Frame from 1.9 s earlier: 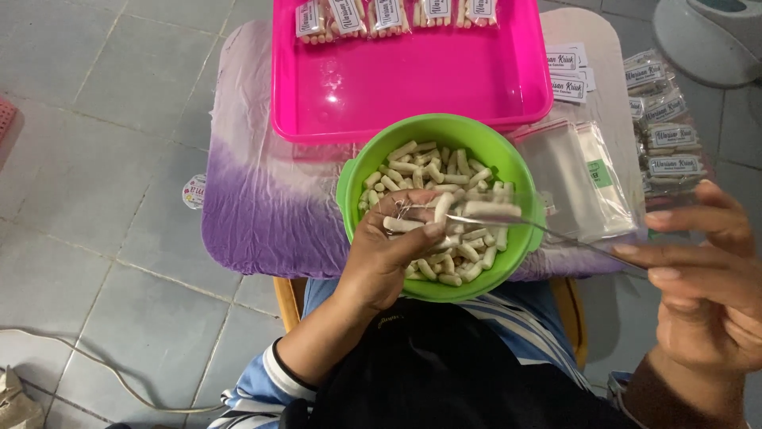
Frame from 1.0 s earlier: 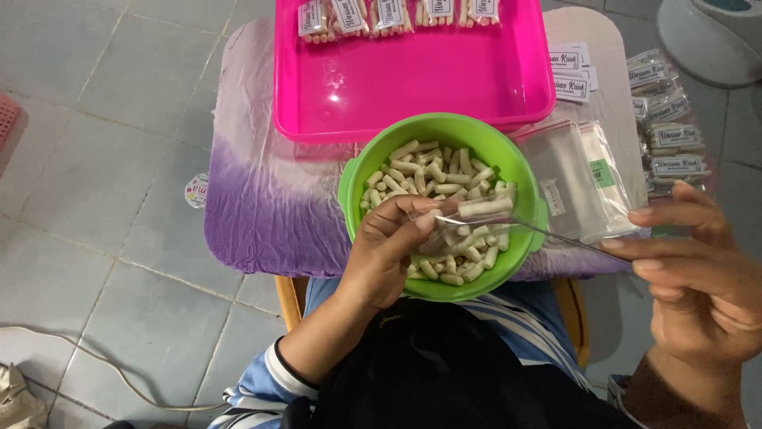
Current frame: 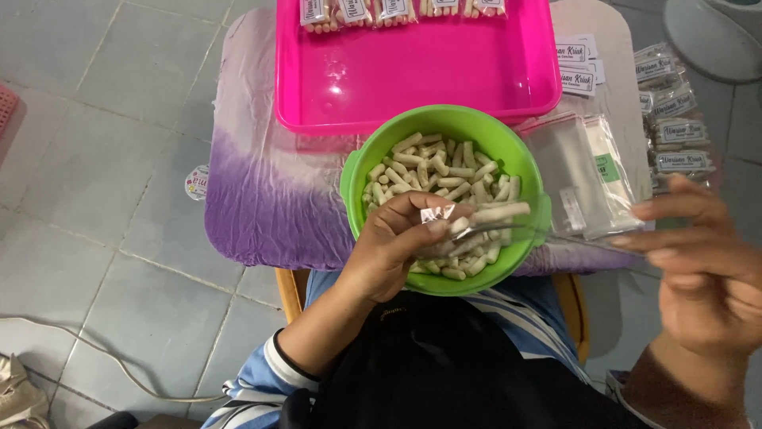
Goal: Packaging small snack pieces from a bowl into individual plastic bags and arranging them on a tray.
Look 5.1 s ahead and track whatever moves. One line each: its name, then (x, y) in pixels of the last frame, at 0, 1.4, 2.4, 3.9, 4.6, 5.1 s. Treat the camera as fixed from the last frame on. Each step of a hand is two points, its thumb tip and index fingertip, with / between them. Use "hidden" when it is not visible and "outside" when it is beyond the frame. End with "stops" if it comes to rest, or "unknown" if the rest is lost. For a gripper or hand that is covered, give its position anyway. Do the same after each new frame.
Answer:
metal spoon: (576, 241) (630, 233) (596, 237) (608, 245) (598, 229) (596, 234)
clear plastic bag of snack sticks: (474, 226) (469, 231) (473, 233) (471, 242) (470, 239) (475, 243)
left hand: (439, 226)/(445, 209) (447, 236)/(445, 198) (454, 242)/(455, 208) (449, 248)/(454, 216) (439, 232)/(450, 214) (446, 239)/(449, 218)
right hand: (676, 263)/(663, 263) (745, 273)/(719, 255) (646, 223)/(662, 216) outside/(685, 264) (746, 271)/(713, 265) (739, 269)/(709, 273)

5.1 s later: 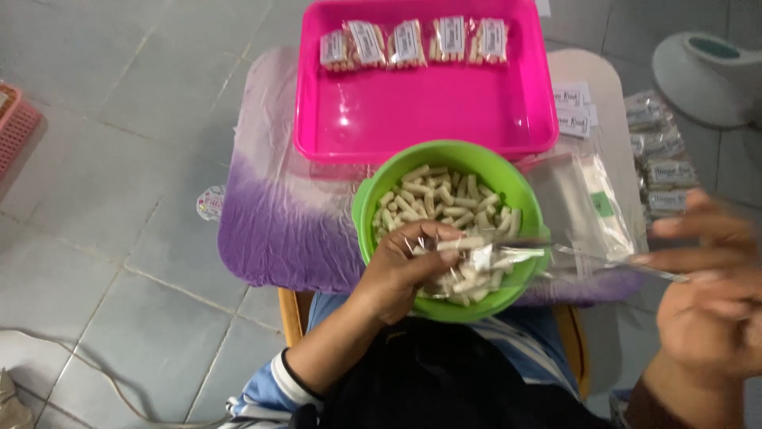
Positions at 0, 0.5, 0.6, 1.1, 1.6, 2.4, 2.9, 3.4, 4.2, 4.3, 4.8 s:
metal spoon: (593, 256) (584, 257) (577, 257) (554, 264) (561, 268) (575, 235) (558, 232) (551, 231) (550, 239) (556, 238) (551, 253)
clear plastic bag of snack sticks: (479, 262) (475, 263) (473, 265) (467, 258) (465, 250) (458, 237) stops
left hand: (451, 257)/(454, 238) (439, 263)/(441, 245) (438, 264)/(439, 245) (436, 259)/(437, 242) (424, 254)/(431, 228) (435, 252)/(422, 211) (431, 242)/(423, 209) (436, 248)/(427, 202) (435, 243)/(431, 202) (431, 240)/(430, 202) (433, 247)/(431, 207)
right hand: (724, 292)/(697, 296) (732, 307)/(668, 280) (711, 307)/(673, 287) (643, 287)/(643, 298) (673, 321)/(666, 319) (685, 243)/(664, 240) (664, 223)/(647, 222) (641, 206)/(629, 200) (671, 246)/(644, 233) (691, 264)/(655, 256) (688, 305)/(660, 286)

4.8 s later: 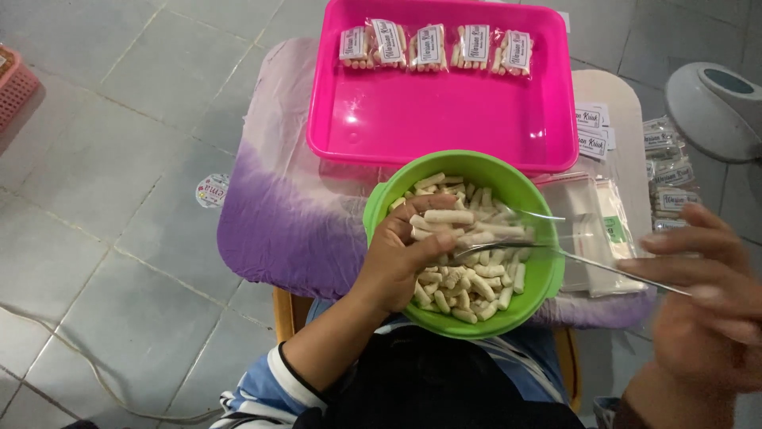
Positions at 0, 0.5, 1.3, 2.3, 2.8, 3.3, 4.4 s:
metal spoon: (574, 256) (593, 255) hidden (590, 255) (572, 214) (521, 211) (504, 232)
clear plastic bag of snack sticks: (481, 234) (480, 236) (481, 235) (480, 239) (417, 168) (419, 161) (418, 157)
left hand: (449, 244)/(449, 203) (457, 253)/(453, 205) (455, 251)/(456, 205) (456, 251)/(459, 207) (393, 208)/(382, 178) (390, 204)/(377, 173) (392, 196)/(389, 166)
right hand: (719, 316)/(689, 296) (728, 304)/(693, 280) unknown

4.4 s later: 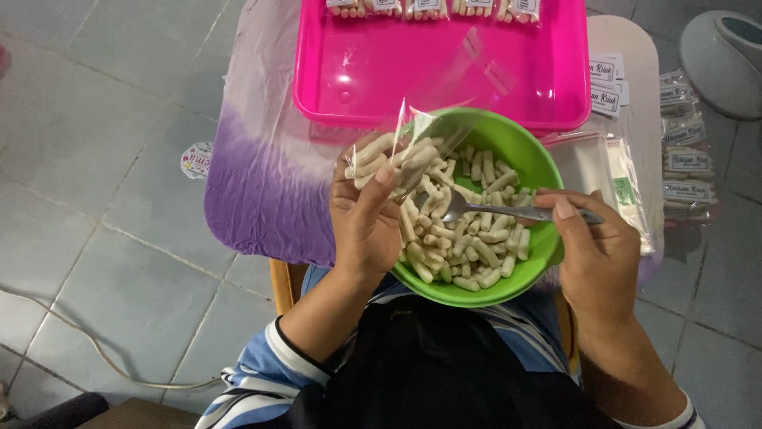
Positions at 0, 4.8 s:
metal spoon: (510, 211) (621, 230)
clear plastic bag of snack sticks: (417, 131) (512, 234)
left hand: (388, 175)/(384, 141) (481, 272)/(490, 216)
right hand: (561, 209)/(542, 199) outside/(741, 254)

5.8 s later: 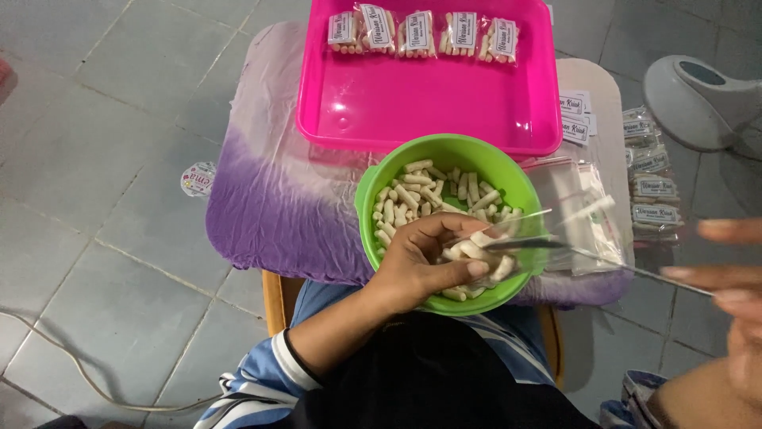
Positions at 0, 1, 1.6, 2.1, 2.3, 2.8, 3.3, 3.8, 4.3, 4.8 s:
clear plastic bag of snack sticks: (502, 247) (446, 178) (504, 189) (515, 190) (509, 194) (502, 199) (492, 215) (499, 187) (501, 196) (494, 206)
left hand: (479, 272)/(487, 234) (440, 215)/(444, 190) (484, 201)/(490, 197) (499, 191)/(499, 200) (501, 189)/(498, 184) (478, 185)/(479, 182) (480, 184)/(472, 177) (501, 227)/(501, 163) (476, 202)/(493, 195) (469, 195)/(487, 196)

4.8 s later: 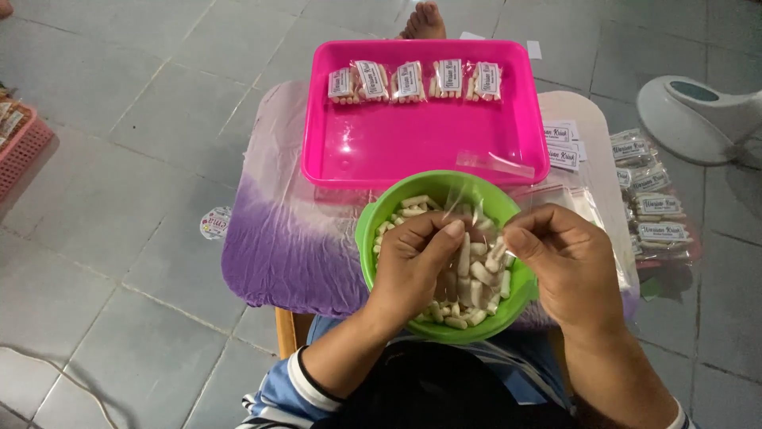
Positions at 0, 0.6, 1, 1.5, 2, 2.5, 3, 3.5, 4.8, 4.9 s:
clear plastic bag of snack sticks: (481, 238) (492, 254) (483, 242) (484, 243) (498, 253) (515, 173) (440, 161) (404, 172) (434, 194) (437, 199)
white printed paper label: (561, 156) (561, 156) (561, 156) (561, 156) (561, 156) (553, 159) (548, 161) (543, 163) (595, 133) (583, 145)
left hand: (456, 230)/(473, 229) (478, 236)/(483, 234) (459, 227)/(467, 219) (477, 241)/(477, 210) (481, 275)/(484, 257) (459, 263)/(466, 224) (408, 204)/(420, 164) (376, 207)/(385, 178) (407, 227)/(405, 188) (411, 231)/(409, 191)
right hand: (510, 237)/(512, 233) (484, 253)/(498, 248) (499, 246)/(500, 239) (506, 228)/(500, 230) (541, 238)/(540, 218) (552, 133)/(563, 121) (512, 108)/(503, 96) (550, 155)/(569, 160) (631, 123)/(635, 104) (623, 128)/(626, 113)

